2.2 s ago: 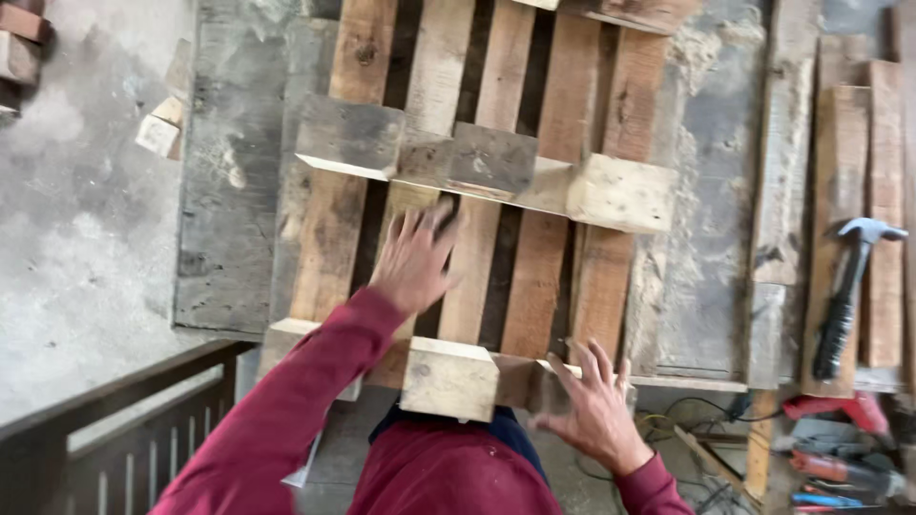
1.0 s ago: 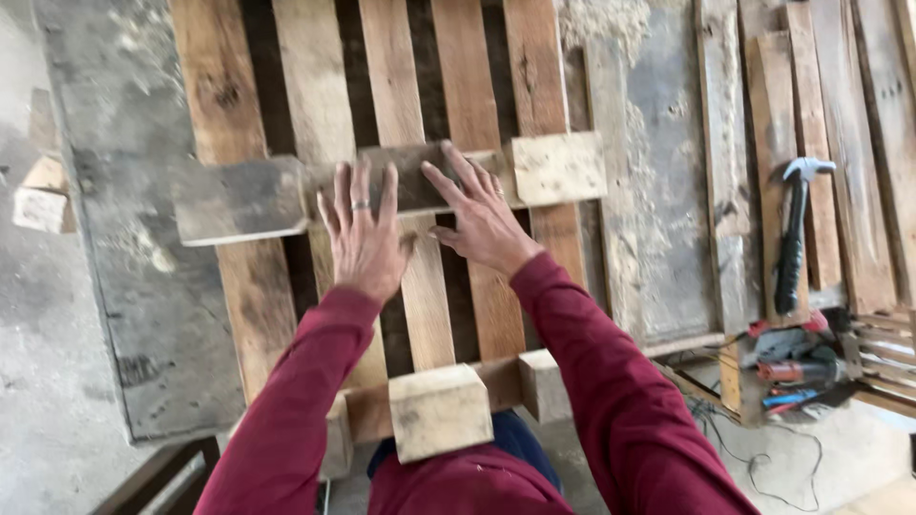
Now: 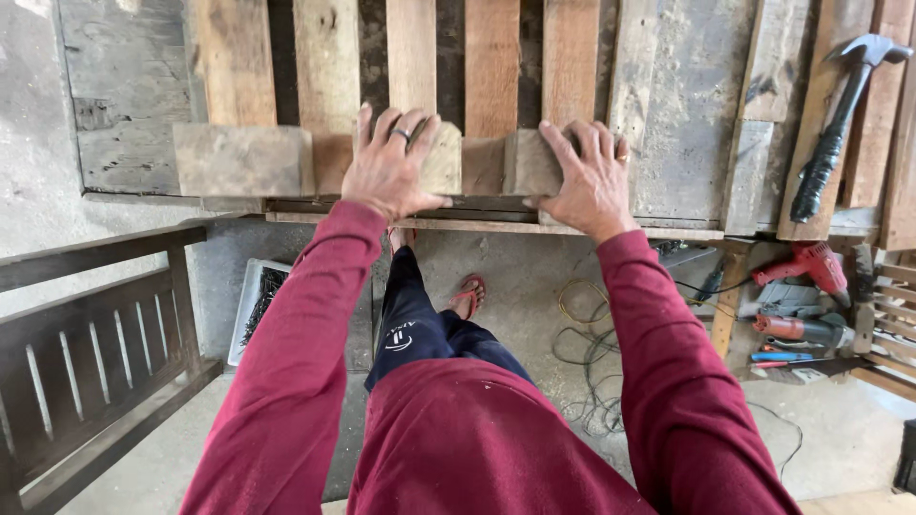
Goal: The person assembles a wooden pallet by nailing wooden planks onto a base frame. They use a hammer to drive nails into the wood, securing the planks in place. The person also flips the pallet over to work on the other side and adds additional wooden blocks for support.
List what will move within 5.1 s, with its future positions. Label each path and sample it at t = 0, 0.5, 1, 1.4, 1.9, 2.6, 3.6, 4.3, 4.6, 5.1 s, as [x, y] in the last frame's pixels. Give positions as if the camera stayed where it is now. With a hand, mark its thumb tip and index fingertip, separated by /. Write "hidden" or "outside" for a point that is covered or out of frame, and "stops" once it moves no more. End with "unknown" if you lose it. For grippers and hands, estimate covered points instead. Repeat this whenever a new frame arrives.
wooden pallet with blocks: [405, 79] [410, 68] [395, 63] stops
claw hammer with black grip: [840, 117] [840, 117] [840, 117] [840, 117] [812, 120] [744, 168] [479, 219] [594, 306] [494, 243] [472, 258]
left hand: [443, 209]/[431, 116] [436, 208]/[426, 108] [587, 249]/[600, 179] [712, 243]/[728, 208] [776, 202]/[775, 174] [438, 93]/[427, 95] [433, 77]/[419, 100] [433, 78]/[422, 91] [426, 74]/[412, 71] [426, 74]/[412, 73]
right hand: [527, 207]/[545, 125] [521, 210]/[538, 133] [532, 214]/[552, 160] [714, 220]/[740, 195] [775, 178]/[809, 165] [709, 230]/[707, 238] [471, 264]/[466, 269] [517, 310]/[514, 296] [475, 274]/[482, 278] [467, 301]/[486, 291]

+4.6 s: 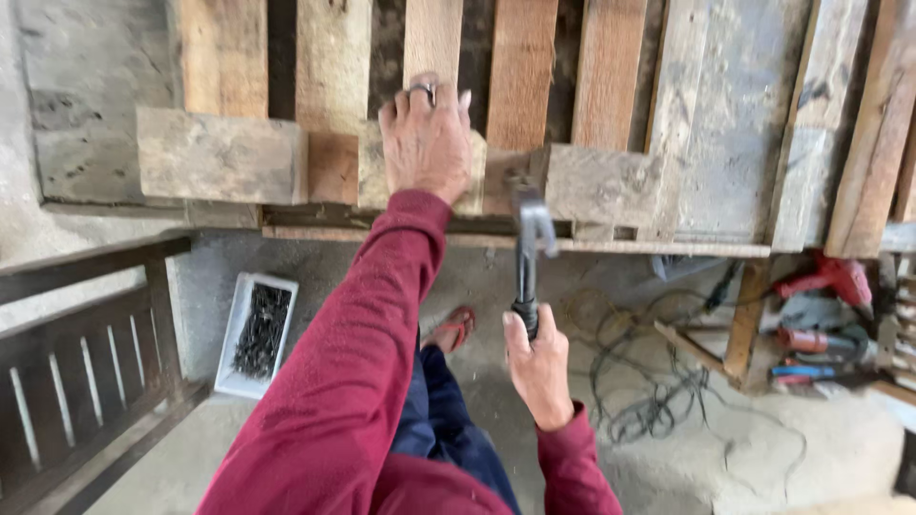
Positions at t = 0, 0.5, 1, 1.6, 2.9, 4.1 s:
claw hammer with black grip: [527, 272] [502, 287] [532, 250] [522, 263] [535, 272] [402, 275]
left hand: [464, 88]/[445, 84] [464, 88]/[446, 87] [461, 83]/[450, 84] [464, 85]/[456, 89] [436, 93]/[435, 83] [249, 90]/[244, 100]
right hand: [506, 305]/[511, 309] [495, 334]/[516, 323] [544, 299]/[568, 294] [531, 315]/[556, 315] [521, 311]/[516, 326] [390, 306]/[398, 305]

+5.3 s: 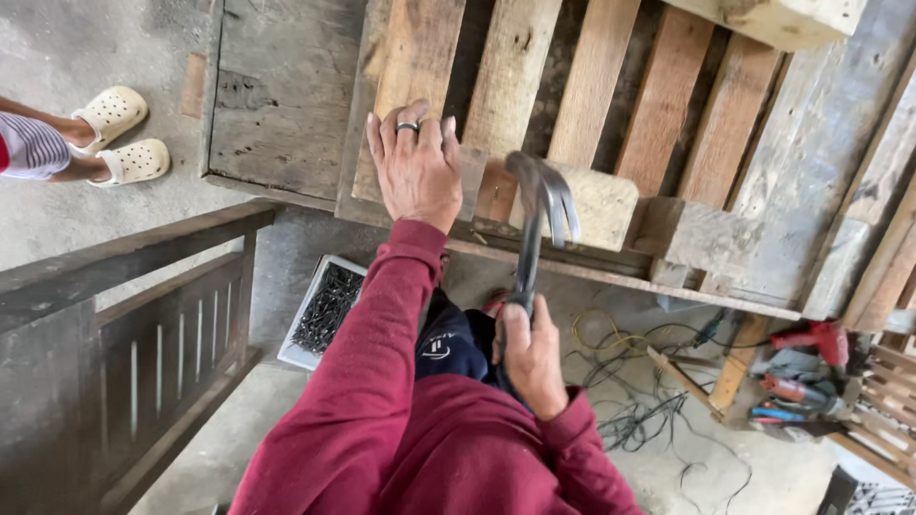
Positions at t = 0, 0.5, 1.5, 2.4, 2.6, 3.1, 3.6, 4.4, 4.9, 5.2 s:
claw hammer with black grip: [527, 265] [636, 239] [750, 240] [688, 64] [812, 21] [678, 87] outside outside outside outside
left hand: [448, 122]/[435, 130] [506, 129]/[492, 130] [621, 119]/[604, 125] outside outside outside outside outside outside outside
right hand: [504, 302]/[499, 310] [623, 287]/[609, 290] [748, 277]/[736, 278] [691, 92]/[674, 110] [774, 66]/[750, 79] [678, 105]/[665, 125] outside/[763, 12] outside outside [775, 6]/[763, 37]

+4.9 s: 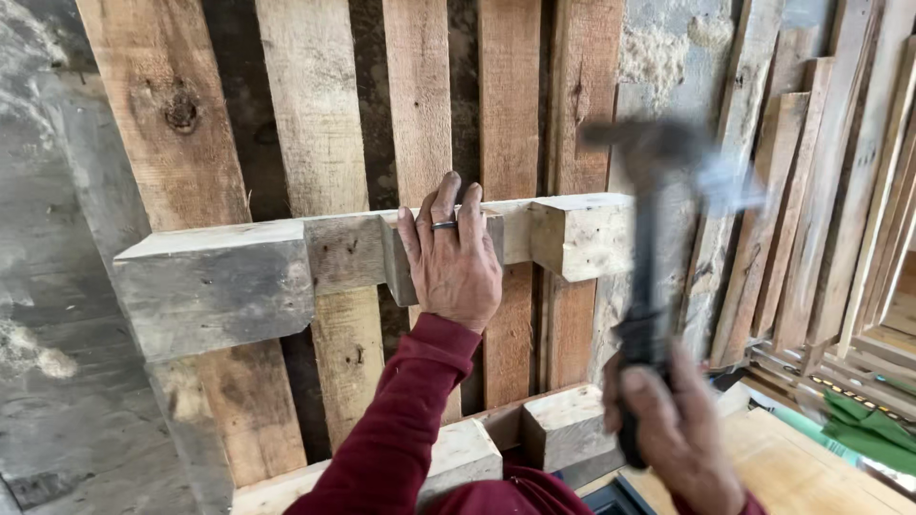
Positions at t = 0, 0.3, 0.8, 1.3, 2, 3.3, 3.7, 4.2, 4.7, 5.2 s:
claw hammer with black grip: [644, 272] [582, 299] [561, 325] [616, 361] outside outside outside outside outside outside
left hand: [490, 230]/[479, 193] [494, 227]/[484, 189] [492, 231]/[485, 190] [488, 227]/[482, 187] [248, 251]/[224, 234] [221, 249]/[205, 232] [222, 245]/[213, 229] [214, 233]/[207, 220] outside outside
right hand: [633, 372]/[623, 355] [596, 353]/[592, 359] [552, 368]/[545, 370] [539, 362]/[531, 363] [496, 420]/[486, 409] [430, 451]/[424, 433] [406, 404]/[414, 395] [390, 422]/[390, 420] [502, 474]/[502, 451] [606, 457]/[598, 438]

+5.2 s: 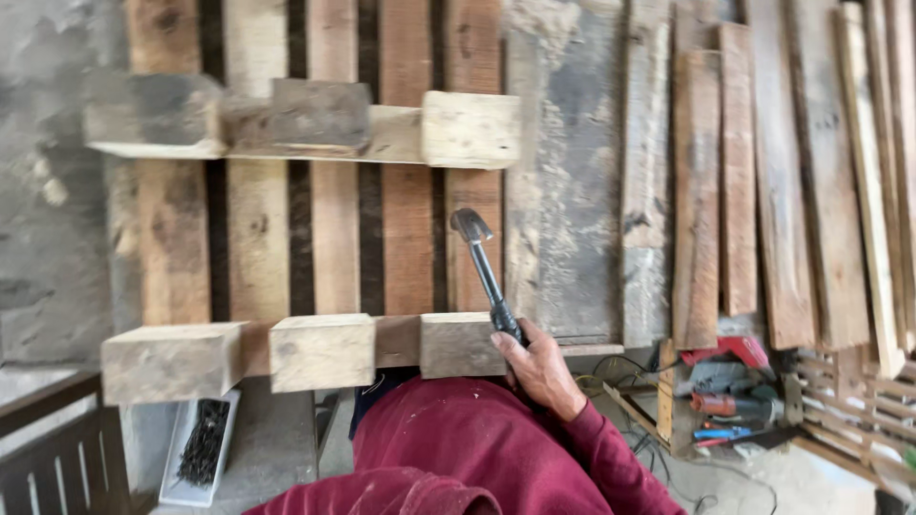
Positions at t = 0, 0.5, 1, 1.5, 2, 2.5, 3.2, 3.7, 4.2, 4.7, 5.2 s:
claw hammer with black grip: [487, 279] [595, 291] [582, 273] stops
tan plank with grey stain: [697, 200] [697, 200] [699, 195] [531, 151] [466, 211] [471, 195] [543, 114] [540, 121] [540, 128] [513, 128] [488, 175]
reddish-brown plank: [737, 169] [737, 169] [737, 169] [737, 169] [737, 164] [711, 165] [570, 108] [567, 112] [566, 118] [581, 133] [447, 148]
brown plank with pale knot: [694, 29] [694, 29] [694, 29] [694, 29] [694, 29] [671, 136] [537, 109] [540, 116] [542, 123] [541, 124] [428, 151]
left hand: [532, 417]/[549, 384] [645, 443]/[653, 387] [526, 347]/[518, 331] [570, 232]/[551, 214] [496, 236]/[484, 216] [499, 227]/[488, 209] [573, 107]/[542, 93] [551, 91]/[544, 88] [562, 98]/[545, 94] [527, 129]/[492, 112] [504, 268]/[456, 242]
right hand: [497, 336]/[501, 331] [621, 327]/[636, 320] [669, 286]/[687, 278] [591, 296]/[592, 267] [695, 250]/[759, 234] [666, 242]/[729, 215] [580, 132]/[553, 128] [585, 133]/[550, 143] [582, 138]/[547, 144] [579, 181]/[554, 166] [511, 273]/[504, 207]

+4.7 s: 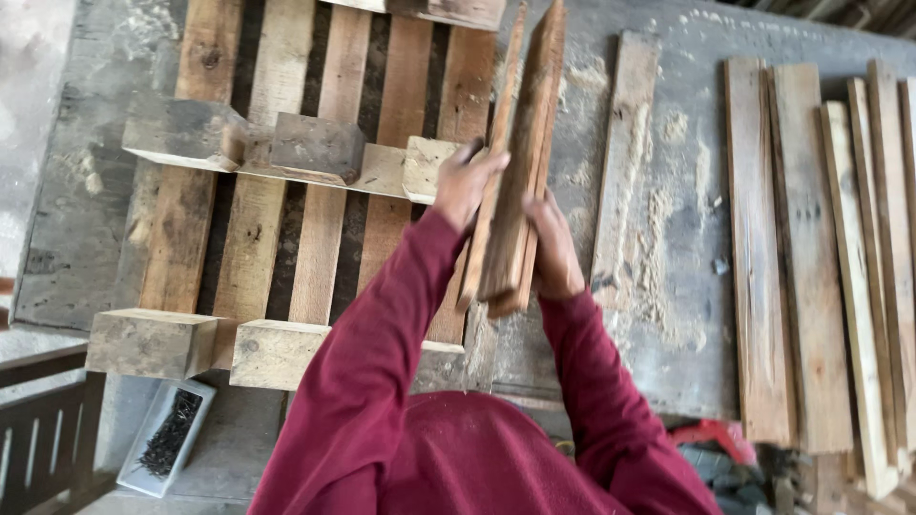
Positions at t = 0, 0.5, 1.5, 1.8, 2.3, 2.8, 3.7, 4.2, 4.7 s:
tan plank with grey stain: [492, 157] [468, 198] [390, 40] [387, 59] [387, 59] hidden hidden hidden hidden
reddish-brown plank: [541, 164] [417, 162] [433, 95] [345, 236] [289, 349] [271, 340] [256, 354] [262, 332] [269, 331]
brown plank with pale knot: [521, 157] [415, 168] [264, 209] stops
left hand: [504, 159]/[481, 142] [478, 291]/[441, 260] [453, 150]/[453, 147] [336, 259]/[369, 258] [333, 321]/[315, 293] [256, 370]/[260, 315] [273, 397]/[271, 330] [278, 378]/[272, 299] [256, 353]/[254, 303]
right hand: [532, 207]/[521, 194] [460, 285]/[466, 224] [481, 248]/[484, 179] [460, 333]/[447, 282] [391, 374]/[358, 348] [360, 385]/[336, 356] [341, 351]/[353, 329] [344, 339]/[355, 308] [329, 358]/[347, 317]

